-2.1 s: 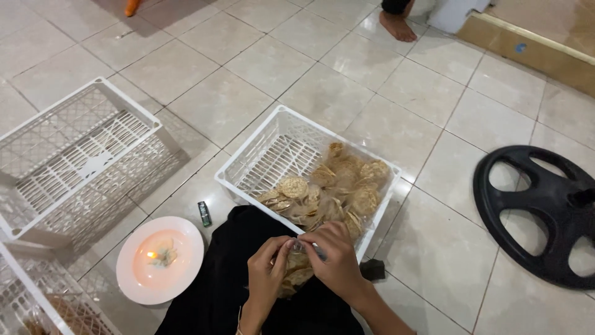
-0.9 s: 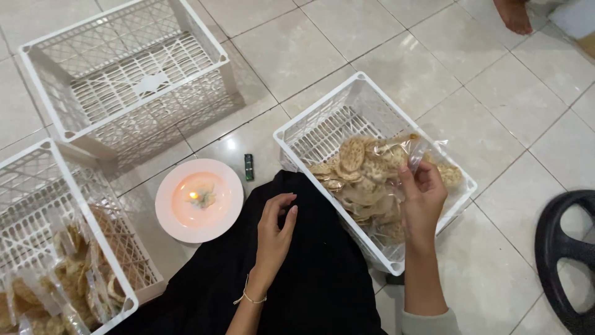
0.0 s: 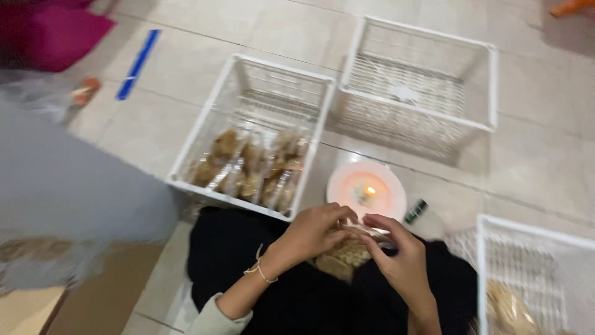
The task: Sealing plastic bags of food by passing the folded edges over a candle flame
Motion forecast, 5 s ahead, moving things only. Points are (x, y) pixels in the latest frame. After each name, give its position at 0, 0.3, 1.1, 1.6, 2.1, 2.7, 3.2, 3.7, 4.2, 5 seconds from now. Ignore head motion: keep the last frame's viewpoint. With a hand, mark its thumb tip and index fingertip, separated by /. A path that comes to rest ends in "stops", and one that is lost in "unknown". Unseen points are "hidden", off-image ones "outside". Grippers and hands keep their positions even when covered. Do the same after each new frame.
clear plastic bag of round crackers: (346, 253) (310, 146) (282, 149) (286, 147) (256, 131) stops
clear plastic bag of round crackers: hidden hidden hidden hidden hidden (516, 318) (516, 318) (526, 323) (444, 255) (349, 228)
left hand: (350, 235)/(354, 220) (290, 135)/(281, 139) (271, 139)/(269, 125) (283, 140)/(278, 121) (358, 183)/(363, 173) (441, 267)/(453, 262) (424, 265)/(435, 258) (429, 268)/(439, 262) (433, 272)/(455, 237) (349, 211)/(348, 205)
right hand: (363, 235)/(366, 220) (376, 219)/(378, 204) (370, 225)/(366, 219) (381, 226)/(376, 220) (463, 263)/(462, 258) outside/(556, 329) outside/(516, 322) (548, 324)/(552, 325) (463, 248)/(468, 243) (362, 220)/(368, 219)

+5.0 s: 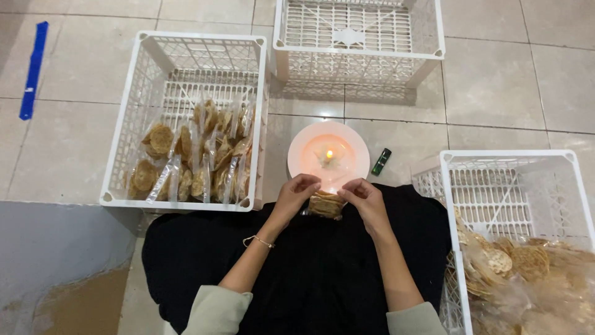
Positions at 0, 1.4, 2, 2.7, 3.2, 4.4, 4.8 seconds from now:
left hand: (322, 185)/(320, 178) (317, 175)/(319, 176) (313, 172)/(316, 174) (310, 174)/(315, 177) (311, 171)/(309, 168) (318, 178)/(317, 175) (314, 177)/(316, 173)
right hand: (338, 190)/(343, 187) (359, 172)/(358, 169) (351, 179)/(362, 158) (349, 182)/(357, 161) (353, 177)/(354, 165) (351, 181)/(350, 178) (357, 180)/(348, 178)

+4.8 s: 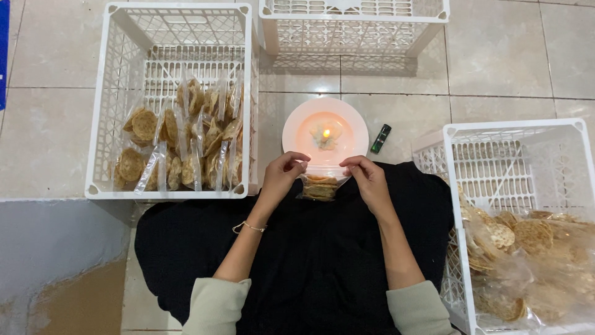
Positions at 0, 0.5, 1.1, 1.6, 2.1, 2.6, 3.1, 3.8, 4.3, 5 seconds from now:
left hand: (307, 164)/(309, 159) (302, 167)/(309, 162) (315, 175)/(314, 162) (320, 172)/(321, 172) (323, 176)/(322, 172) (320, 172)/(320, 171) (319, 172)/(321, 175) (318, 175)/(320, 179) (317, 171)/(317, 176) (319, 176)/(318, 172)
right hand: (352, 165)/(342, 163) (337, 175)/(336, 165) (333, 172)/(333, 168) (331, 173)/(331, 167) (334, 169)/(333, 165) (335, 171)/(336, 161) (335, 173)/(337, 163) (330, 180)/(327, 174) (330, 177)/(326, 174) (330, 176)/(330, 169)

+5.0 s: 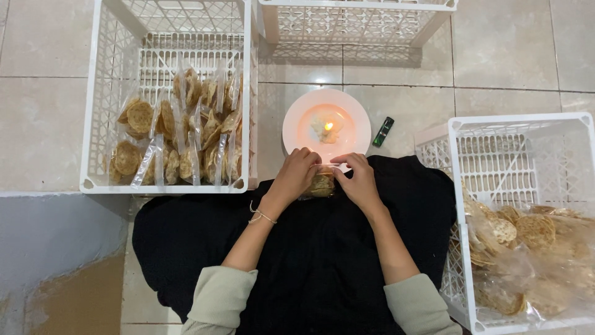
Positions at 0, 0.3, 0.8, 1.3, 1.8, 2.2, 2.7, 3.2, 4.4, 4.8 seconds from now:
clear plastic bag of round crackers: (321, 182) (321, 181) (321, 181) (322, 181) (322, 178) (325, 174) (324, 171) (320, 170) (308, 165) (308, 164)
left hand: (320, 169)/(319, 165) (320, 166)/(319, 168) (320, 164)/(319, 166) (323, 163)/(322, 162) (320, 156)/(320, 155) (308, 145)/(301, 142) (306, 146)/(305, 145) (301, 147)/(301, 146) (288, 136)/(290, 140) (290, 136)/(293, 138)
right hand: (332, 170)/(331, 162) (332, 165)/(332, 163) (336, 164)/(337, 160) (335, 158)/(338, 157) (337, 156)/(337, 152) (343, 149)/(340, 149) (343, 147)/(341, 147) (340, 144)/(338, 142) (327, 137)/(325, 138) (329, 137)/(326, 137)

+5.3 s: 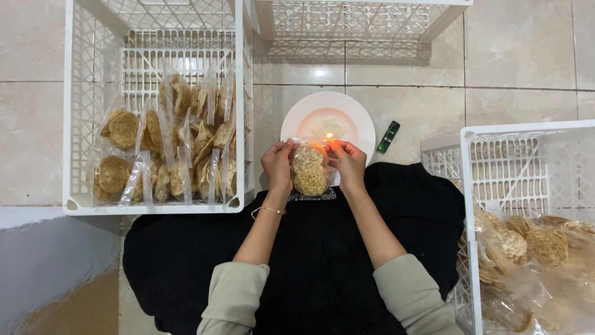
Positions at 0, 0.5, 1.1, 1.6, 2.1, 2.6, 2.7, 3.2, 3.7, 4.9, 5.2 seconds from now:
left hand: (292, 140)/(293, 142) (295, 139)/(295, 141) (298, 138)/(298, 140) (300, 138)/(302, 140) (299, 138)/(300, 141) (294, 139)/(295, 142) (292, 139)/(294, 141) (290, 140)/(292, 142) (296, 143)/(297, 146) (305, 145)/(308, 149) (305, 145)/(307, 148)
right hand: (331, 141)/(329, 142) (335, 143)/(331, 142) (338, 142)/(335, 142) (340, 143)/(337, 142) (339, 144)/(336, 144) (335, 143)/(331, 145) (334, 142)/(330, 145) (335, 151)/(335, 150) (340, 160)/(348, 148) (337, 165)/(346, 145) (343, 162)/(351, 145)

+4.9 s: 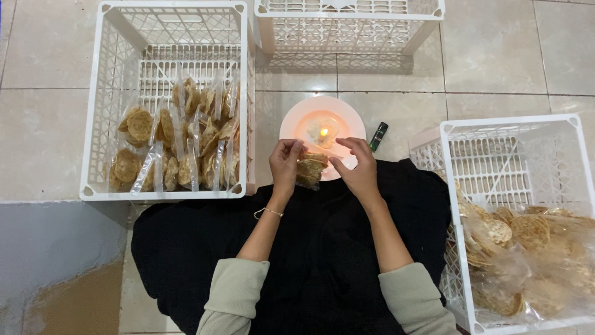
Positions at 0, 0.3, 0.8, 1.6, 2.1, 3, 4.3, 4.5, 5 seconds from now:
right hand: (328, 158)/(336, 140) (333, 155)/(340, 139) (327, 159)/(334, 140) (332, 146)/(329, 146) (333, 144)/(331, 146) (334, 142)/(332, 145) (339, 144)/(339, 147) (340, 144)/(339, 147) (345, 149)/(344, 152)

